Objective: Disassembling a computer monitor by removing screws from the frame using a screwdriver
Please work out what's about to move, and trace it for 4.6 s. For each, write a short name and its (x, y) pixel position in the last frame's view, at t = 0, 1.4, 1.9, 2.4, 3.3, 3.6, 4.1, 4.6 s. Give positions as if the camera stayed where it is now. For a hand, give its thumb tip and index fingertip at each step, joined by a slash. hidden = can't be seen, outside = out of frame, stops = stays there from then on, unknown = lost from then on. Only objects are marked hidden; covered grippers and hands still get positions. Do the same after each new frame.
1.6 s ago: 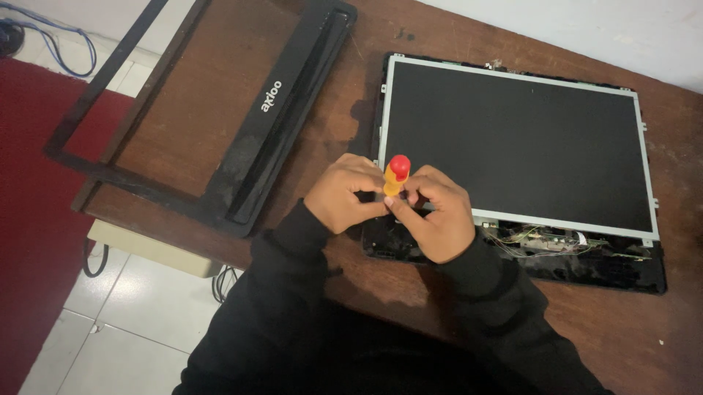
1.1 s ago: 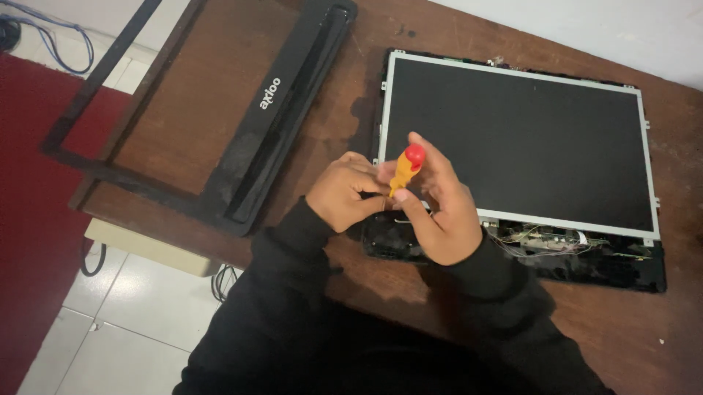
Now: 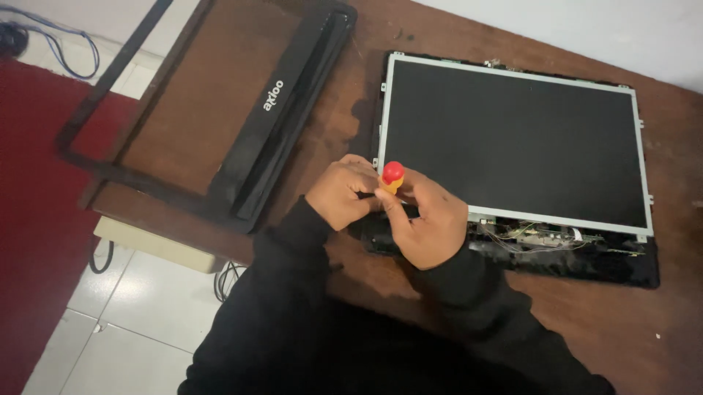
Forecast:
yellow screwdriver with red cap: (392, 180) outside outside (693, 259) (675, 285) (560, 300) (542, 289) (544, 287)
left hand: (391, 198)/(382, 203) (408, 186)/(397, 132) (378, 185)/(369, 153) (376, 191)/(360, 161) (400, 217)/(388, 206) (571, 336)/(557, 318) (557, 312)/(555, 315) (556, 307)/(553, 310)
right hand: (374, 188)/(390, 172) outside outside/(701, 275) (676, 263)/(674, 259) (642, 283)/(633, 286) (534, 312)/(534, 311) (517, 307)/(518, 310) (531, 298)/(518, 306)

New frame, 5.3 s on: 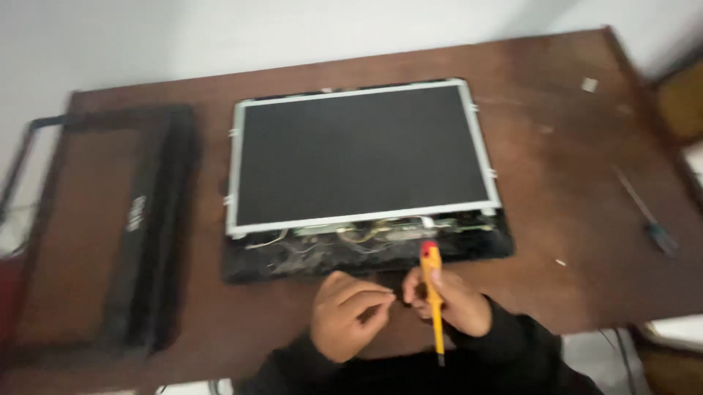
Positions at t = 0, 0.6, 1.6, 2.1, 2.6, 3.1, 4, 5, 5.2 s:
yellow screwdriver with red cap: (433, 283) (450, 267) (447, 269) (438, 268) (436, 269) (588, 187) (534, 176) (514, 186) (510, 181)
tiny dark screw: hidden hidden (367, 286) (365, 289) (365, 291) (498, 211) (489, 206) hidden hidden
left hand: (388, 297)/(391, 301) (378, 294)/(378, 296) (364, 287)/(365, 286) (361, 290)/(362, 290) (372, 297)/(369, 287) (374, 294)/(371, 281) (373, 290)/(374, 279) (489, 204)/(476, 197) (483, 202)/(470, 206)
right hand: (434, 271)/(409, 299) (431, 272)/(422, 271) (428, 277)/(429, 267) (423, 278)/(424, 265) (428, 276)/(428, 264) (564, 182)/(565, 184) (513, 175)/(525, 175) (480, 190)/(507, 196) (476, 188)/(506, 189)

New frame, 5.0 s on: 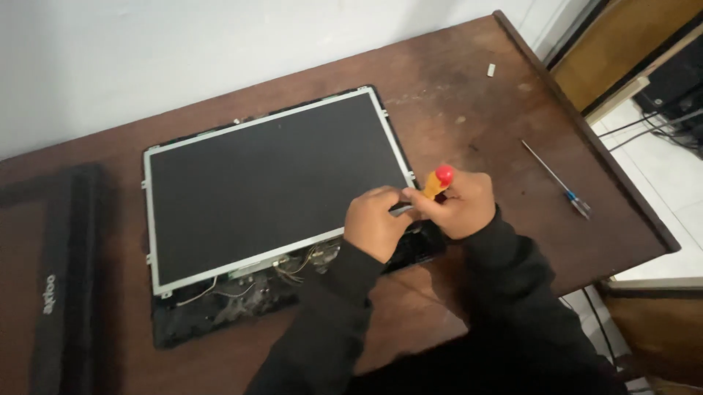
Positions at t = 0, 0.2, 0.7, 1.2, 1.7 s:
right hand: (406, 194)/(431, 195) (401, 194)/(429, 189) (415, 210)/(422, 205) (410, 206)/(423, 198) (413, 201)/(424, 202)

